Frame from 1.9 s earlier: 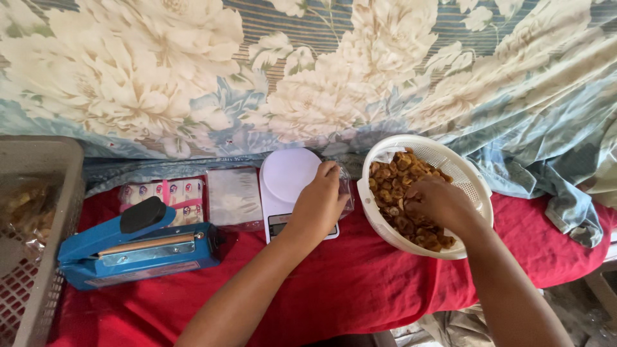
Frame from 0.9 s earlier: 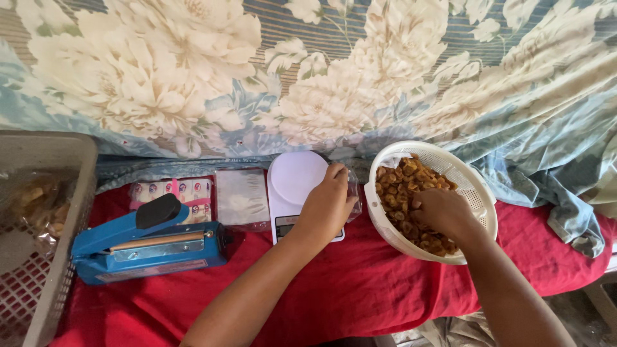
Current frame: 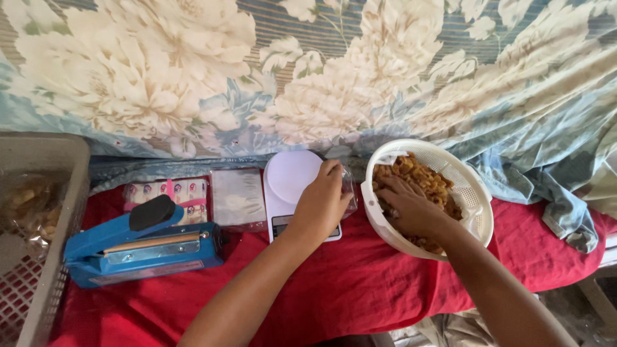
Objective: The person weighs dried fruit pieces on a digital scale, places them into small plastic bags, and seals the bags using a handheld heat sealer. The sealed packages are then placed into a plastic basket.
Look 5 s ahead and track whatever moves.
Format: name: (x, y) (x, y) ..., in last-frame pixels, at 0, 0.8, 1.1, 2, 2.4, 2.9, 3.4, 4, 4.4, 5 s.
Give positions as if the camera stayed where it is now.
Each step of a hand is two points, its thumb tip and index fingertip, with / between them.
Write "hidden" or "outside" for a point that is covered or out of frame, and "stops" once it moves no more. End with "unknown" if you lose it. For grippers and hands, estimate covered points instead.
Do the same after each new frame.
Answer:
right hand: (384, 215)/(372, 189) (406, 209)/(401, 200) (411, 187)/(409, 181) (385, 196)/(383, 160) (433, 198)/(426, 178) (423, 176)/(418, 168) (426, 174)/(428, 173) (405, 165)/(411, 164) (364, 169)/(369, 162) (415, 207)/(416, 202)

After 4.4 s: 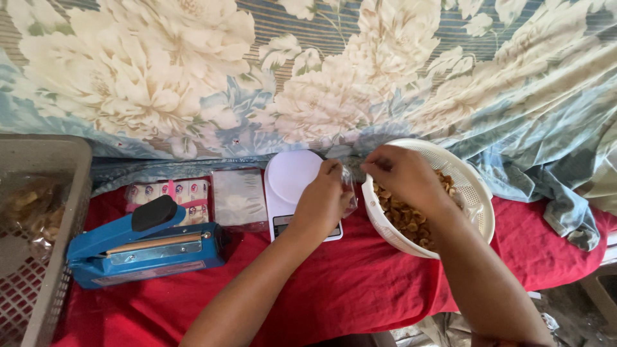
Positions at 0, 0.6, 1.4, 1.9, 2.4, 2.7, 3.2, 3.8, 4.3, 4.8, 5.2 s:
dried fruit piece: hidden hidden hidden (412, 142) (424, 147) (418, 151) (415, 157) (414, 155) hidden hidden hidden
right hand: (361, 168)/(367, 161) (413, 206)/(415, 200) (359, 164)/(354, 158) (422, 148)/(414, 136) (434, 145)/(426, 150) (431, 148)/(422, 146) (433, 154)/(426, 153) (428, 155)/(420, 151) (426, 190)/(424, 187) (440, 174)/(439, 169) (419, 196)/(422, 190)

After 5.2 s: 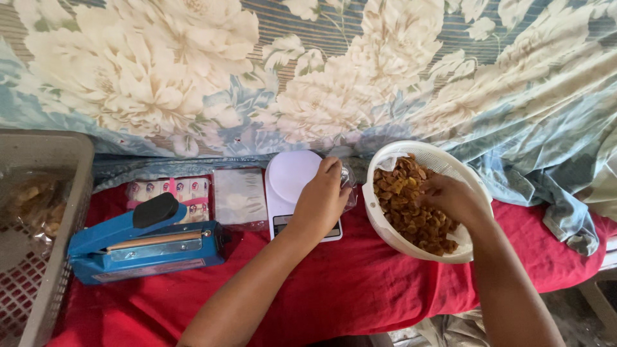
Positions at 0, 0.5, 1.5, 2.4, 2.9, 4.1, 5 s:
right hand: (420, 199)/(424, 194) (372, 181)/(375, 175) (435, 193)/(428, 187) (372, 169)/(367, 161) (417, 204)/(416, 197) (415, 196)/(416, 194) (425, 219)/(426, 209)

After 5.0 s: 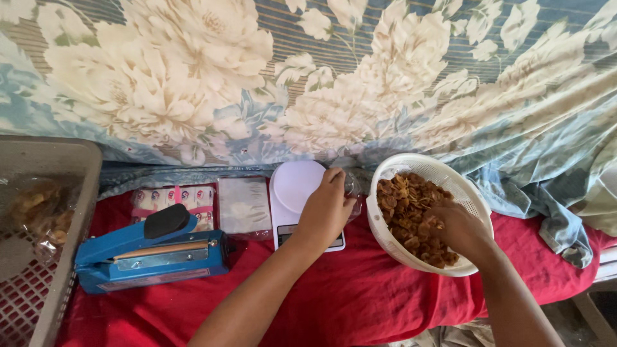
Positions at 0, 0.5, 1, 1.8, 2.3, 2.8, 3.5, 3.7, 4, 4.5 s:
right hand: (425, 229)/(426, 219) (368, 184)/(369, 175) (384, 205)/(393, 175) (417, 209)/(408, 200) (409, 215)/(405, 204) (412, 206)/(406, 200) (372, 182)/(370, 170) (403, 209)/(399, 198) (411, 212)/(407, 207) (375, 191)/(376, 183)

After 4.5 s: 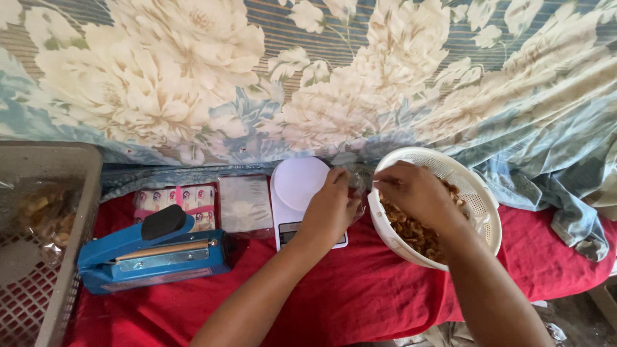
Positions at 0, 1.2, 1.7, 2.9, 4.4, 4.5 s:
small clear plastic bag: (358, 195) (354, 192) (358, 192) (342, 180) (341, 185) (343, 185)
left hand: (358, 200)/(349, 175) (354, 197)/(344, 170) (357, 200)/(347, 172) (344, 186)/(332, 160) stops
right hand: (375, 187)/(376, 179) (416, 231)/(413, 219) (423, 188)/(413, 184) (377, 156)/(372, 147) (404, 196)/(401, 188) (398, 197)/(397, 191)

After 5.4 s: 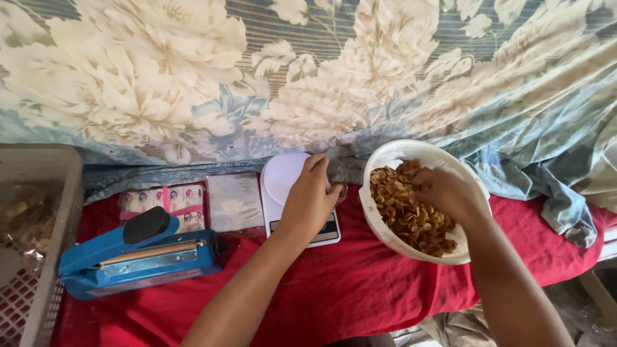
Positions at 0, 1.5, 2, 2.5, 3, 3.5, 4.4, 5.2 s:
small clear plastic bag: (336, 183) (351, 188) (338, 183) (339, 182) (339, 184) (339, 183) (348, 186) (340, 183)
left hand: (340, 187)/(327, 159) (351, 197)/(339, 169) (341, 186)/(327, 158) (342, 187)/(330, 159) (340, 187)/(328, 159) (341, 188)/(328, 160) (347, 197)/(337, 168) (342, 187)/(330, 158)
right hand: (409, 195)/(411, 188) (384, 176)/(381, 164) (417, 163)/(429, 152) (403, 188)/(416, 164) (419, 187)/(412, 176) (392, 198)/(387, 184) (387, 176)/(391, 171) (391, 207)/(399, 174)

